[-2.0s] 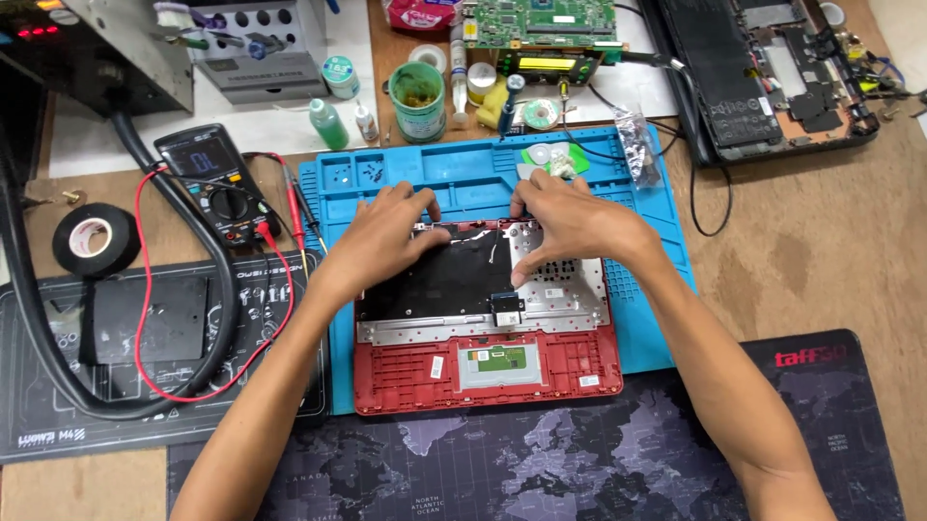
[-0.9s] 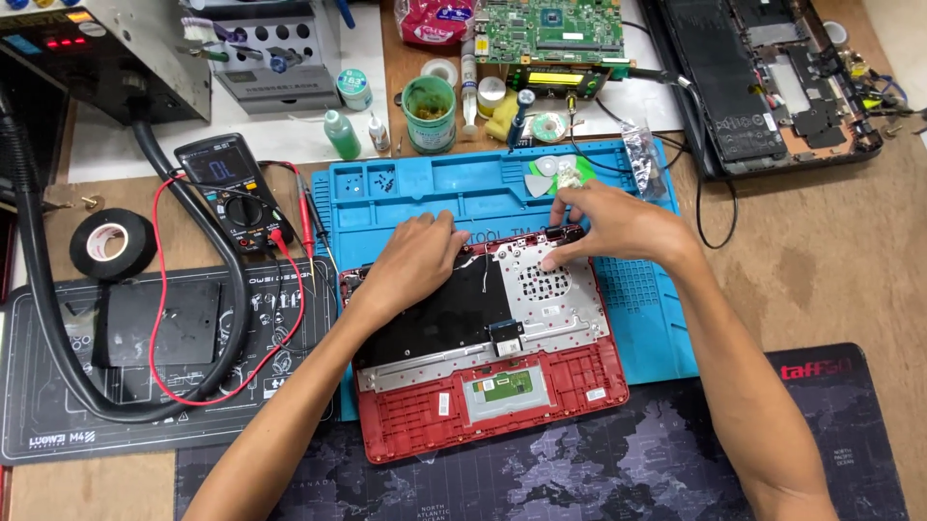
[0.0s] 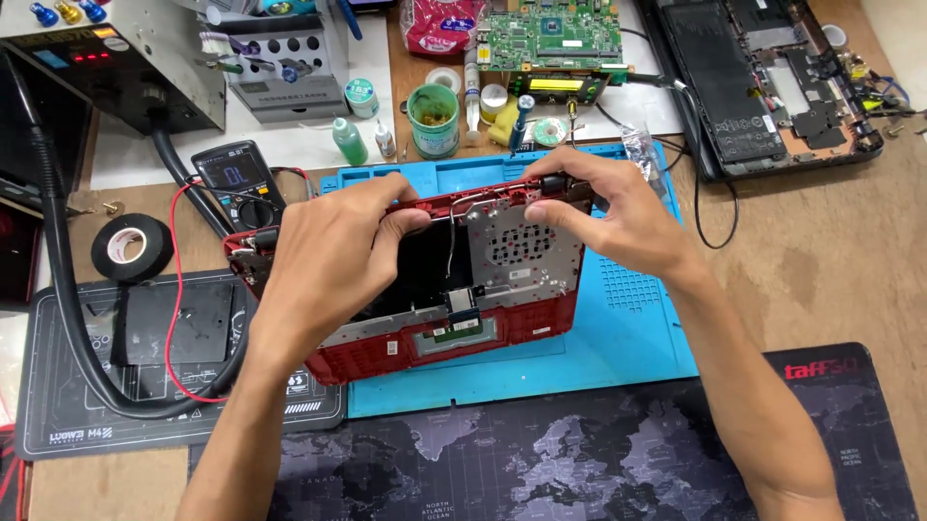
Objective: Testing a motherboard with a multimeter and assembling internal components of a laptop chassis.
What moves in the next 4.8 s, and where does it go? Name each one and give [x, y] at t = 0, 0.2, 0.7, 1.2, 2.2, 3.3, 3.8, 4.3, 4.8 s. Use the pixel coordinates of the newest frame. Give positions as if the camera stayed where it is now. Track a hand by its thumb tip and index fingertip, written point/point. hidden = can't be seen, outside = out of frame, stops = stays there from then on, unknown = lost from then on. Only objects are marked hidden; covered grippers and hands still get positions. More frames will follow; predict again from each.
red laptop chassis: [427, 282] [433, 281] [512, 308] [500, 283] [485, 247] [484, 254] stops
left hand: [421, 214]/[401, 224] [400, 202]/[402, 216] [414, 309]/[427, 311] [495, 390]/[485, 386] [397, 313]/[404, 306] [392, 351]/[413, 338] [371, 336]/[382, 349] [339, 309]/[358, 305] [344, 308]/[366, 310]
right hand: [527, 210]/[522, 187] [545, 197]/[549, 152] [577, 276]/[589, 230] [454, 212]/[454, 192] [437, 338]/[439, 322] [434, 332]/[433, 327] [414, 356]/[414, 356] [411, 356]/[408, 360] [388, 395]/[393, 389]

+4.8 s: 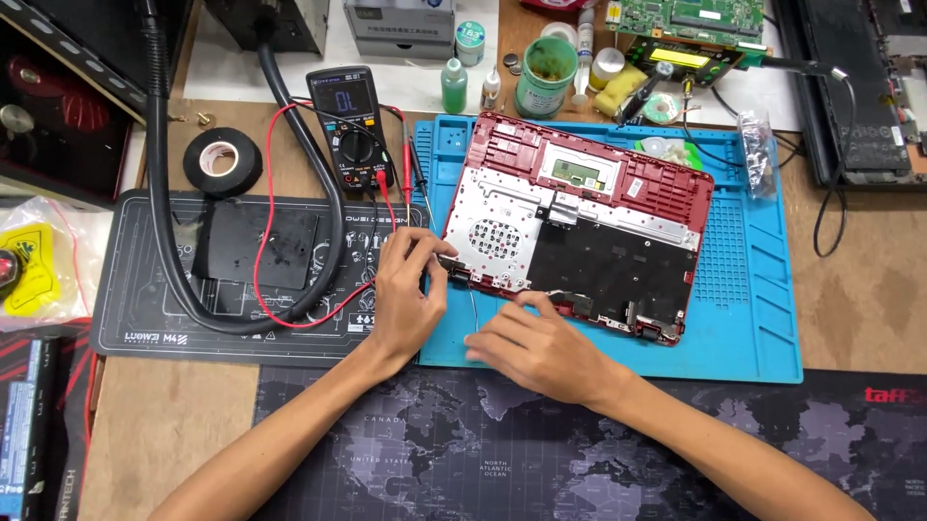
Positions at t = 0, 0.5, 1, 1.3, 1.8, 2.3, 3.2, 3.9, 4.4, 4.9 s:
black screwdriver with blue cap: outside outside outside outside outside [697, 117] [637, 177] [466, 223] [465, 227] [459, 255]
left hand: [428, 256]/[453, 262] [423, 144]/[446, 150] [411, 46]/[417, 23] [414, 38]/[422, 22] [422, 34]/[435, 7] [519, 153]/[520, 158] [557, 211]/[563, 183] [434, 243]/[451, 232] [437, 241]/[454, 234] [452, 265]/[472, 259]
right hand: [467, 349]/[473, 344] [480, 106]/[478, 103] outside outside outside [732, 109]/[743, 88] [673, 162]/[742, 102] [470, 219]/[477, 185] [466, 229]/[472, 200] [455, 267]/[461, 249]

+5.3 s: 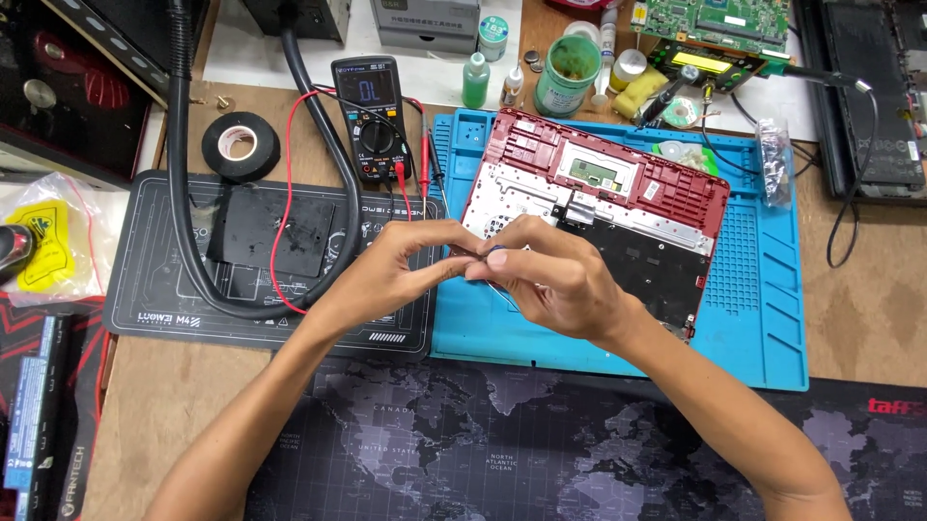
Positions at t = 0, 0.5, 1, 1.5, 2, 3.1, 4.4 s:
red laptop chassis: [589, 224] [589, 224] [589, 224] [589, 224] [589, 224] [589, 224] [608, 278]
black screwdriver with blue cap: [485, 256] [484, 249] [461, 239] [461, 235] [462, 248] [528, 182] [752, 247]
left hand: [474, 260]/[492, 261] [476, 258]/[495, 255] [479, 251]/[482, 236] [479, 257]/[471, 244] [482, 276]/[488, 250] [478, 263]/[469, 248] [525, 252]/[523, 267]
right hand: [479, 267]/[495, 259] [482, 261]/[499, 247] [471, 251]/[467, 244] [455, 268]/[472, 241] [454, 257]/[454, 253] [541, 167]/[581, 120] [726, 252]/[729, 229]

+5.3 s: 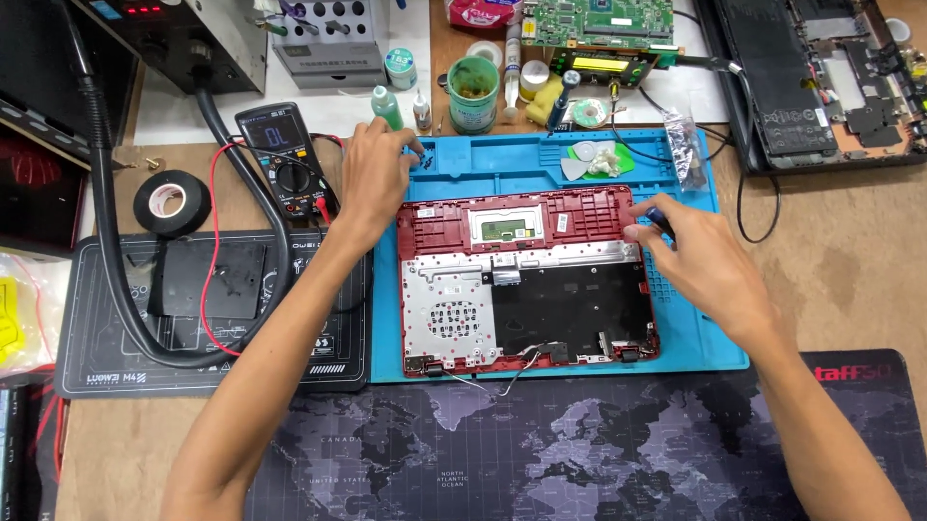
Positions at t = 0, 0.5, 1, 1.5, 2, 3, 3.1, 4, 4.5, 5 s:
red laptop chassis: [526, 281] [527, 283] [525, 283] [526, 284] [545, 266] [550, 315] [549, 309] [538, 308] stops
black screwdriver with blue cap: [662, 223] [679, 281] [682, 281] [686, 286] [732, 285] [626, 206] [610, 194] [556, 186] [513, 93] [502, 121]
left hand: [414, 160]/[415, 150] [482, 212]/[483, 200] [524, 205]/[507, 197] [529, 212]/[514, 196] [574, 172]/[546, 186] [458, 328]/[460, 300] [459, 333]/[450, 309] [481, 382]/[489, 425] [451, 131]/[465, 122] [493, 163]/[512, 147]
right hand: [632, 229]/[630, 223] [656, 280]/[649, 269] [650, 296]/[648, 265] [652, 292]/[648, 266] [675, 273]/[660, 261] [572, 219]/[576, 207] [555, 214]/[568, 206] [517, 228]/[538, 219] [487, 104]/[471, 76] [493, 113]/[530, 60]

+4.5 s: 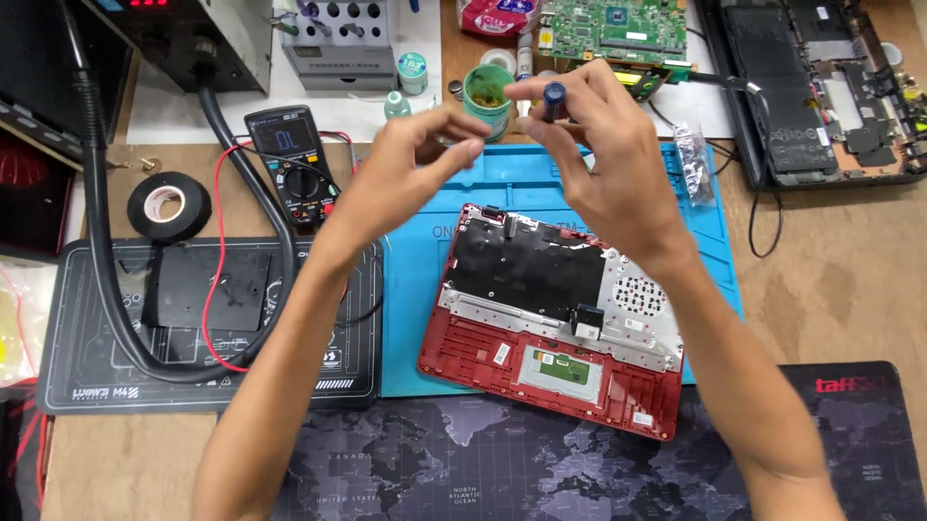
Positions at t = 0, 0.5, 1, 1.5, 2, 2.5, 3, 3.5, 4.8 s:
black screwdriver with blue cap: [552, 110] [533, 136] [528, 139] [509, 148] [506, 137] [510, 139] [507, 144] [532, 114] [497, 138]
left hand: [482, 145]/[494, 136] [520, 177]/[536, 161] [519, 181]/[528, 182] [503, 185]/[531, 175] [513, 177]/[532, 147] [520, 174]/[512, 174] [519, 211]/[505, 112] [485, 204]/[477, 208] [439, 130]/[449, 126]
right hand: [525, 120]/[510, 92] [528, 129]/[574, 78] [523, 140]/[560, 91] [493, 146]/[523, 114] [509, 117]/[525, 93] [493, 143]/[515, 98] [494, 140]/[518, 96] [548, 84]/[582, 48] [499, 129]/[523, 91]

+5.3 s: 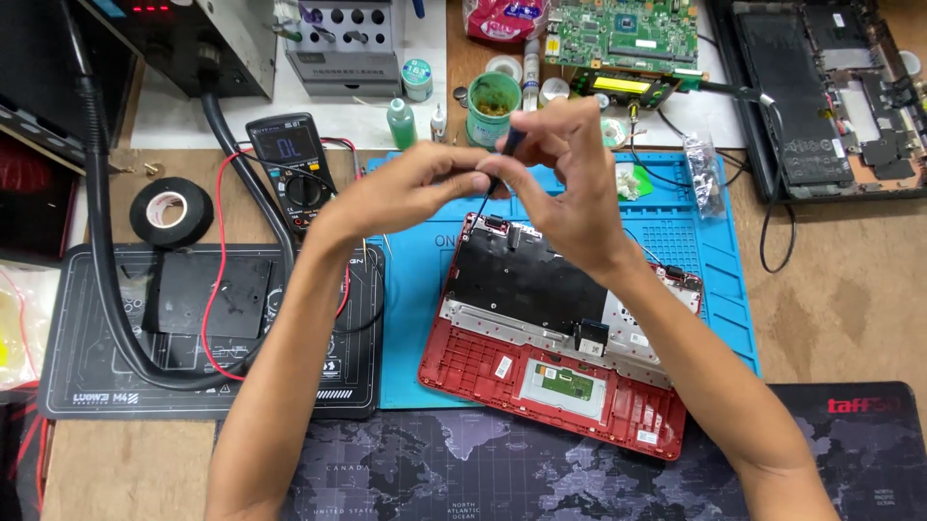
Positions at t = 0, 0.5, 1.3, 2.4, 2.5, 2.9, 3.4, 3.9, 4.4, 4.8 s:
black screwdriver with blue cap: [501, 164] [491, 182] [488, 178] [512, 169] [505, 169] [486, 134] [509, 112] [555, 177] [570, 175] [570, 175]
left hand: [491, 188]/[519, 174] [485, 198]/[499, 206] [515, 208]/[494, 190] [478, 225]/[465, 224] [480, 224]/[470, 227] [465, 215]/[466, 212] [444, 169]/[438, 159] [498, 218]/[493, 216] [474, 211]/[485, 206] [463, 256]/[470, 226]
right hand: [488, 163]/[522, 122] [473, 167]/[501, 144] [477, 167]/[506, 133] [465, 218]/[466, 205] [462, 218]/[467, 194] [460, 187]/[467, 172] [529, 176]/[524, 161] [600, 195]/[586, 192] [605, 195]/[595, 190] [696, 288]/[692, 268]

